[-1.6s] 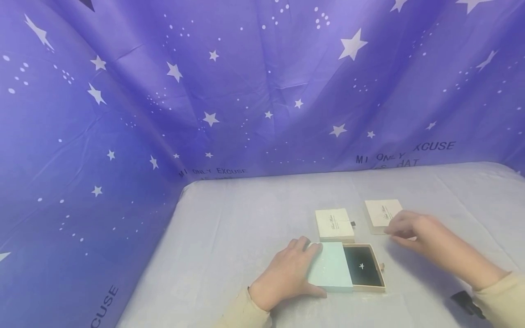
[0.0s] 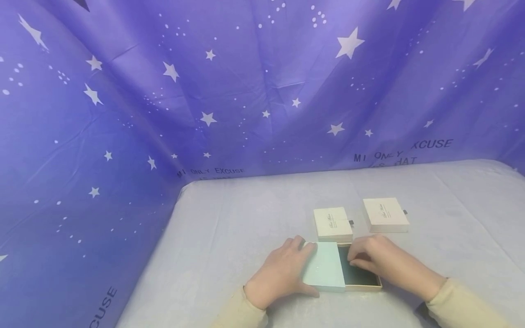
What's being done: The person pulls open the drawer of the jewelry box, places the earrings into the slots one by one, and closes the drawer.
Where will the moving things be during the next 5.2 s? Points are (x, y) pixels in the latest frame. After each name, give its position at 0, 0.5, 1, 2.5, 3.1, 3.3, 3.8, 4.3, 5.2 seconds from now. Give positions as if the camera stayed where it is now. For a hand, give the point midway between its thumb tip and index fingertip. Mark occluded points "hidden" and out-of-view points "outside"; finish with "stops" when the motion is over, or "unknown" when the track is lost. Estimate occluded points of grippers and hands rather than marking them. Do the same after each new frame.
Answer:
right hand: (358, 267) (350, 267) (349, 270) (383, 253) (383, 264) (383, 264) (375, 264) (361, 265) (349, 263)

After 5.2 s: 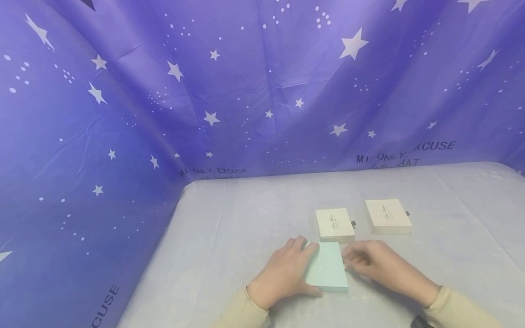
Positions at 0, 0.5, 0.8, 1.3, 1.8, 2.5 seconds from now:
mint green jewelry box with drawer: (326, 267) (326, 265) (325, 265) (315, 260) (293, 247) (283, 228)
left hand: (327, 273) (326, 273) (327, 272) (318, 264) (295, 250) (286, 233)
right hand: (351, 264) (342, 262) (342, 267) (331, 267) (311, 252) (300, 235)

